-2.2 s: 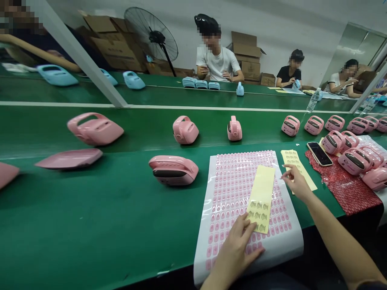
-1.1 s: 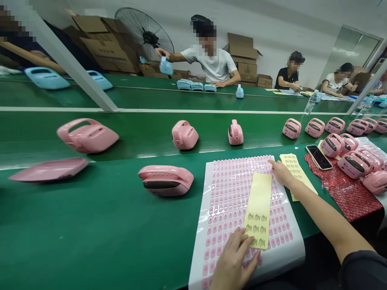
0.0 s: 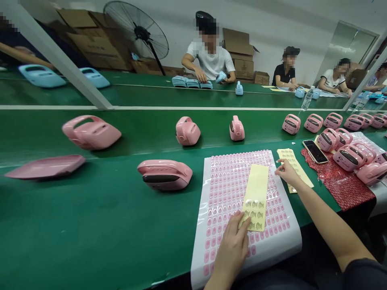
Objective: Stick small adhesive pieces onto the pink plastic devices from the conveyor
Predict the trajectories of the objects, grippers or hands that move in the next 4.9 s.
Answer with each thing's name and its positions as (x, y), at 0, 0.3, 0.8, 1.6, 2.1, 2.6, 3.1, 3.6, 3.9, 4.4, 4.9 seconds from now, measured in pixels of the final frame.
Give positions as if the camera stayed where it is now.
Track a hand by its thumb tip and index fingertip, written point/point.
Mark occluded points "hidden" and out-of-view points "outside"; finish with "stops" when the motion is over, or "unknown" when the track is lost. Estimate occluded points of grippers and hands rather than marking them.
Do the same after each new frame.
left hand: (241, 231)/(250, 219) (240, 233)/(250, 220) (238, 230)/(251, 219) (237, 227)/(251, 219) (237, 228)/(250, 219) (234, 226)/(249, 218) (234, 224)/(247, 219) stops
right hand: (276, 172)/(276, 162) (273, 169)/(273, 158) (270, 199)/(267, 185) (274, 187)/(275, 176) (276, 171)/(277, 161) (252, 258)/(239, 250) (275, 190)/(274, 178) (277, 176)/(276, 164) (265, 205)/(261, 190) (247, 254)/(240, 244) (282, 189)/(279, 179)

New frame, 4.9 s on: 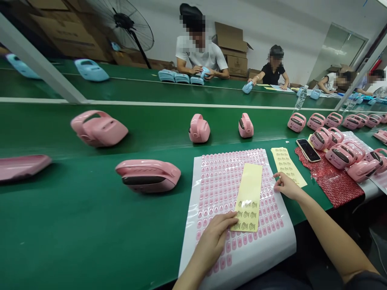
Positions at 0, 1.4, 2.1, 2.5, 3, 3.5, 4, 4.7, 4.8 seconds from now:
left hand: (226, 225)/(238, 221) (226, 226)/(240, 222) (224, 225)/(238, 220) (224, 225)/(238, 221) (223, 222)/(235, 213) (224, 221)/(233, 214) (224, 221)/(233, 214) (215, 216)/(217, 205) (214, 216)/(215, 205)
right hand: (275, 188)/(273, 178) (234, 262)/(224, 250) (276, 191)/(274, 178) (276, 188)/(271, 176) (234, 265)/(226, 247) (251, 232)/(249, 213) (278, 194)/(275, 183) (239, 248)/(236, 227) (221, 274)/(210, 258)

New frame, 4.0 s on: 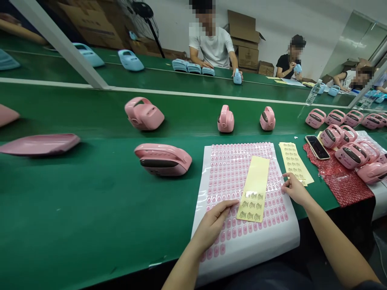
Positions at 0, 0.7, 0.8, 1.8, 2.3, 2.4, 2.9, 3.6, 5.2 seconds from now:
pink plastic device with handle: (267, 119) (267, 119) (267, 119) (267, 119) (267, 119) (267, 119) (267, 119) (267, 119) (273, 111)
left hand: (230, 208)/(239, 202) (223, 202)/(224, 192) (221, 202)/(223, 192) (223, 200)/(223, 192) (223, 200)/(224, 193) (224, 199)/(224, 193) (228, 204)/(229, 197) (238, 213)/(241, 206) (220, 171)/(216, 157)
right hand: (283, 188)/(281, 177) (244, 235)/(242, 214) (226, 256)/(217, 240) (281, 182)/(279, 171) (289, 188)/(287, 179) (290, 192)/(288, 182) (289, 192)/(290, 185) (296, 185)/(296, 184) (283, 122)/(288, 116)

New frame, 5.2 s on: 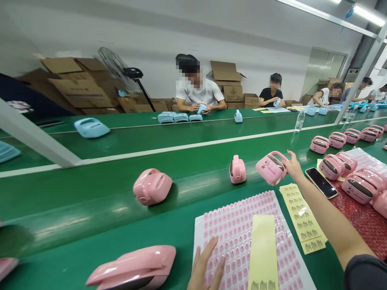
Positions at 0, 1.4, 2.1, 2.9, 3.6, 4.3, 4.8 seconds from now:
pink plastic device with handle: (272, 168) (222, 261) (227, 269) (224, 264) (225, 271) (224, 277) (225, 277)
left hand: (222, 258)/(215, 235) (188, 275)/(228, 239) (202, 275)/(230, 238) (198, 277)/(224, 243) (202, 277)/(229, 242) (203, 278)/(229, 244) (202, 284)/(232, 245)
right hand: (283, 163)/(286, 154) (239, 259)/(248, 227) (247, 261)/(249, 242) (251, 271)/(253, 258) (242, 264)/(243, 243) (258, 282)/(243, 252) outside/(229, 276)

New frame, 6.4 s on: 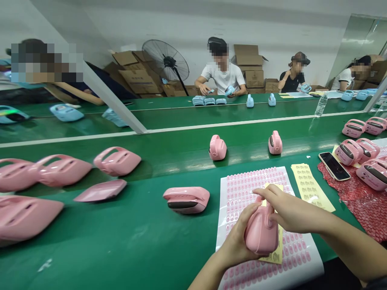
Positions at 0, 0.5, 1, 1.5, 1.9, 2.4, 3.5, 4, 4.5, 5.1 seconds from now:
pink plastic device with handle: (262, 228) (259, 225) (259, 225) (260, 223) (259, 233) (237, 230) (249, 220) (249, 221) (249, 219) (265, 215)
yellow sticker strip: (277, 224) (277, 224) (277, 224) (277, 224) (277, 224) (268, 215) (262, 203) (264, 204) (260, 191) (260, 191)
left hand: (266, 254)/(256, 206) (264, 256)/(253, 203) (265, 257)/(254, 204) (266, 254)/(253, 205) (262, 269)/(246, 213) (214, 234)/(229, 218) (239, 218)/(241, 206) (243, 217)/(243, 207) (244, 214)/(244, 205) (257, 199)/(255, 193)
right hand: (275, 217)/(252, 195) (272, 213)/(253, 189) (272, 214)/(250, 192) (271, 209)/(260, 186) (277, 191)/(280, 173) (274, 200)/(270, 184) (278, 208)/(274, 214) (277, 206)/(273, 207) (275, 216)/(277, 218) (270, 210)/(275, 211)

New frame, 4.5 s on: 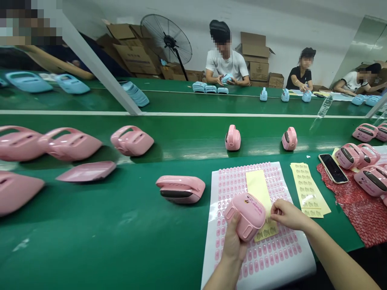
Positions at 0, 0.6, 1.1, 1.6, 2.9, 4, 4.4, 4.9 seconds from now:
pink plastic device with handle: (246, 216) (264, 213) (265, 214) (265, 213) (280, 139) stops
pink plastic device with handle: (290, 139) (290, 139) (290, 139) (290, 139) (292, 140) (233, 207) (238, 207) (239, 204)
yellow sticker strip: (261, 201) (261, 201) (261, 201) (261, 201) (259, 195) (258, 198) (255, 196) (255, 194)
left hand: (240, 209)/(240, 201) (256, 196)/(253, 189) (258, 196)/(254, 188) (259, 196)/(253, 188) (262, 211)/(259, 194) (212, 201)/(221, 190) (227, 196)/(229, 188) (233, 192)/(232, 185)
right hand: (271, 214)/(272, 216) (268, 209)/(273, 209) (270, 209)/(274, 211) (269, 206)/(272, 208) (289, 131)/(296, 126) (265, 201)/(264, 203) (265, 204)/(263, 206) (261, 205)/(260, 207)

